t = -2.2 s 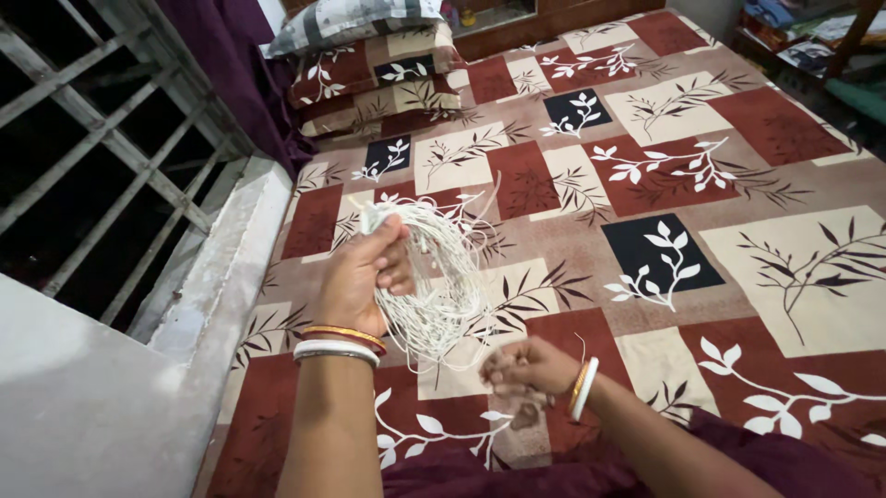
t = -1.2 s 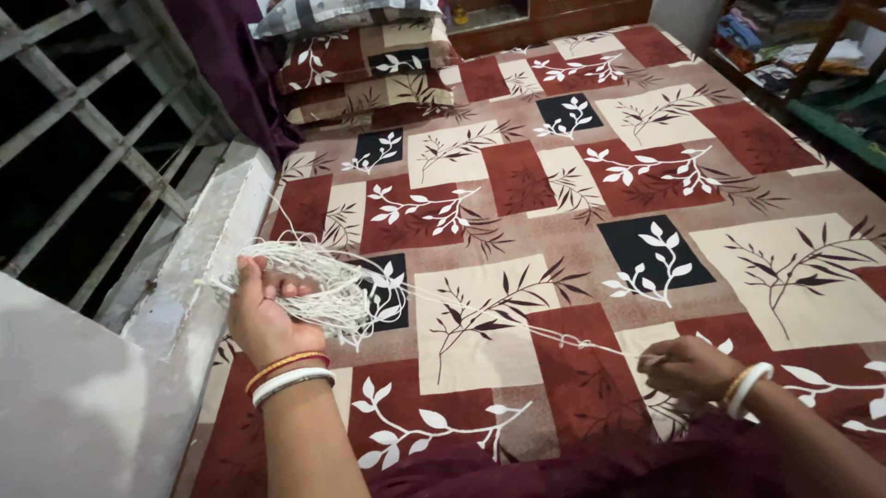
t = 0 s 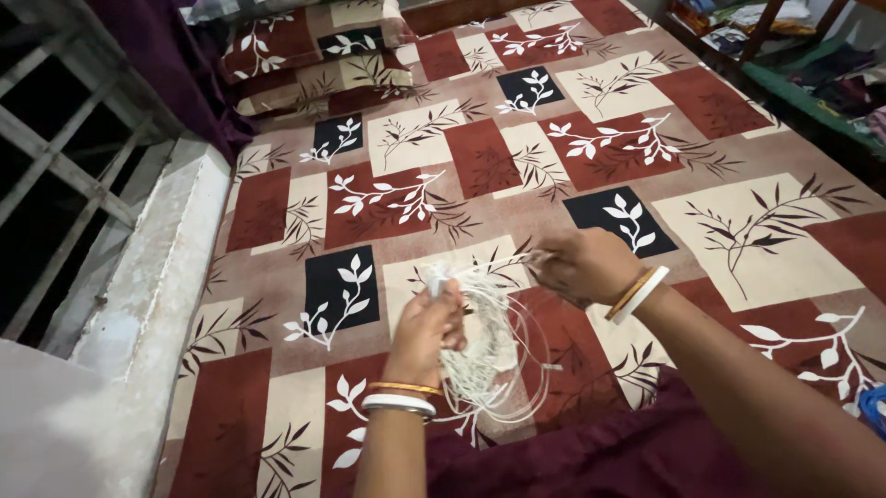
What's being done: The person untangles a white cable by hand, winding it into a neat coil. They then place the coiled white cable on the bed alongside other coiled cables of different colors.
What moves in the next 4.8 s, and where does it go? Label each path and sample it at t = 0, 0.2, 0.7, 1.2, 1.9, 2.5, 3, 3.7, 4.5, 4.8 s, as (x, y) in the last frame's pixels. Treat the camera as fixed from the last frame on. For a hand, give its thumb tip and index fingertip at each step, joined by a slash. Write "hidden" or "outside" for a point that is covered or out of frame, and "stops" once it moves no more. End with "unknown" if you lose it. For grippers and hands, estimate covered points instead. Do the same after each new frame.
white cable coil: (478, 336) (462, 331) (472, 332) (499, 337) (479, 329) (502, 320) (511, 338) (494, 255) (554, 264) (624, 268)
small pinkish-beige cloth: (543, 261) (579, 270) (559, 280) (536, 292) (569, 382) (589, 387) stops
left hand: (451, 282)/(456, 306) (434, 274)/(440, 300) (448, 272)/(447, 296) (495, 282)/(494, 304) (474, 274)/(467, 301) (532, 301)/(519, 306) (535, 292)/(523, 297) (457, 357)/(483, 374) (505, 284)/(507, 276) (583, 290)/(596, 307)
right hand: (535, 262)/(542, 274) (571, 273)/(568, 275) (635, 286)/(637, 300) (521, 308)/(514, 278) (559, 340)/(562, 323) (527, 348)/(514, 238) (526, 324)/(507, 298) (515, 239)/(513, 233) (594, 250)/(589, 247) (677, 265)/(672, 268)

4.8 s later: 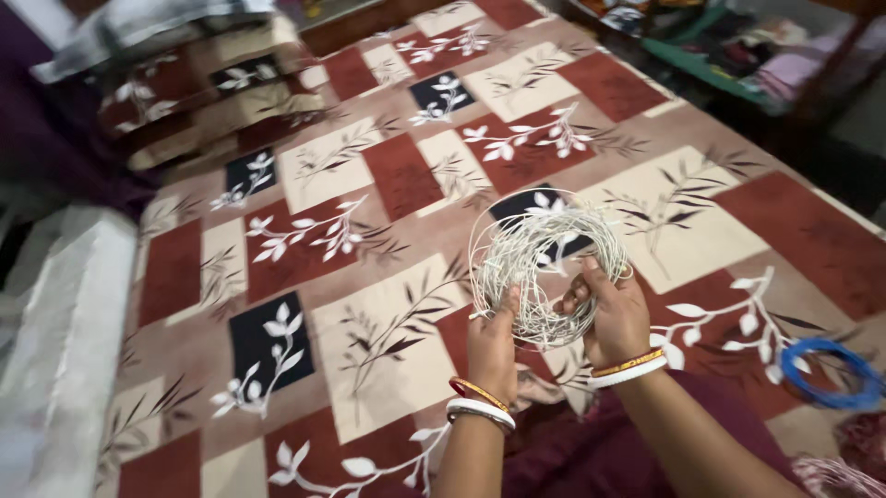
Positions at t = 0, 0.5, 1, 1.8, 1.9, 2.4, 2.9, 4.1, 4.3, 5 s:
white cable coil: (544, 270) (689, 298) (778, 333) (741, 366) (733, 358) (698, 334) (728, 373) (748, 367) (738, 365) (763, 364)
left hand: (510, 296)/(526, 310) (663, 288)/(652, 274) (774, 349)/(749, 319) (704, 371)/(691, 354) (702, 363)/(688, 348) (678, 349)/(652, 340) (695, 375)/(668, 354) (726, 405)/(653, 343) (705, 385)/(639, 331) (865, 426)/(793, 344)
right hand: (589, 262)/(585, 265) (728, 298)/(724, 295) (812, 343)/(801, 350) (770, 394)/(761, 386) (759, 379)/(750, 372) (727, 355)/(726, 353) (753, 405)/(763, 403) (727, 459)/(789, 421) (711, 450)/(772, 412) (716, 417)/(762, 410)

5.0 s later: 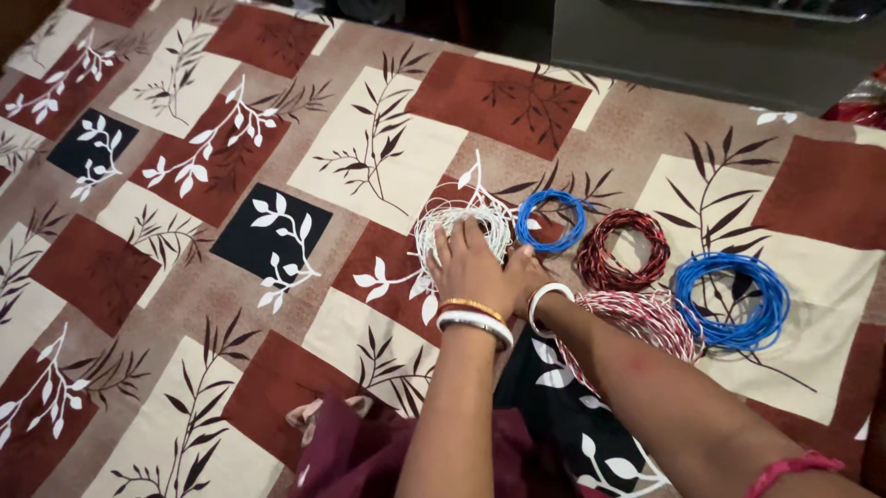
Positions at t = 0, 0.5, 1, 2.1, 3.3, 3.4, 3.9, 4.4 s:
white cable coil: (461, 242) (461, 244) (465, 244) (464, 249) (460, 277) stops
red-and-white twisted cable coil: (630, 336) (616, 353) (616, 340) (579, 320) (564, 349) (565, 352) stops
large blue cable coil: (730, 300) (730, 300) (730, 300) (730, 300) (708, 308) (703, 312) (692, 325) (692, 325)
left hand: (530, 251)/(464, 215) (501, 296)/(448, 255) (510, 327)/(471, 284) (487, 294)/(473, 261) (571, 360)/(543, 363) (572, 360)/(544, 362) (555, 307)/(539, 306) (547, 299)/(535, 292)
right hand: (486, 284)/(515, 251) (595, 325)/(598, 280) (589, 382)/(573, 343) (550, 373)/(538, 321) (668, 346)/(674, 313) (658, 351)/(668, 317) (602, 292)/(615, 245) (600, 298)/(607, 260)

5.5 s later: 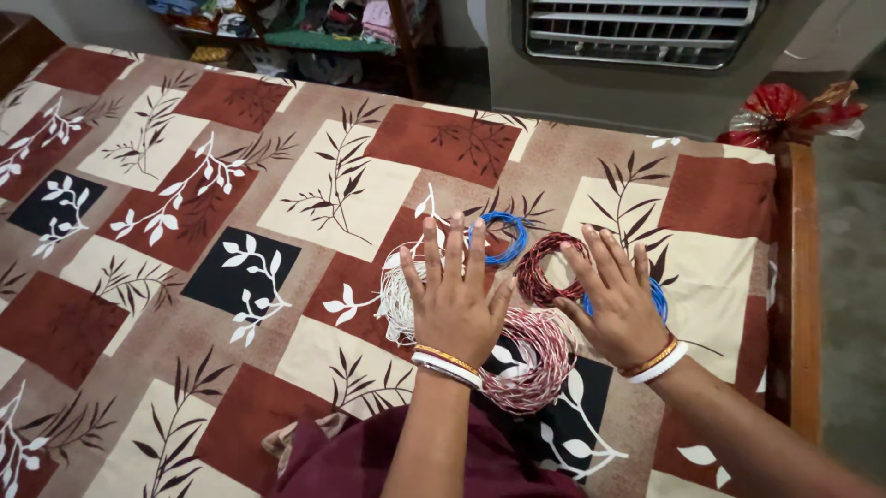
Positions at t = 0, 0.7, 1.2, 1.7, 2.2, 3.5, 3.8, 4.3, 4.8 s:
left hand: (512, 275)/(477, 221) (515, 300)/(476, 235) (528, 326)/(486, 263) (533, 324)/(485, 265) (533, 322)/(484, 264) (526, 321)/(475, 263) (523, 319)/(474, 262) (539, 305)/(466, 242) (556, 302)/(471, 225)
right hand: (557, 302)/(566, 245) (583, 319)/(592, 257) (581, 324)/(588, 260) (587, 333)/(595, 267) (589, 333)/(595, 265) (580, 330)/(589, 260) (584, 328)/(594, 261) (601, 317)/(623, 226) (621, 314)/(651, 212)

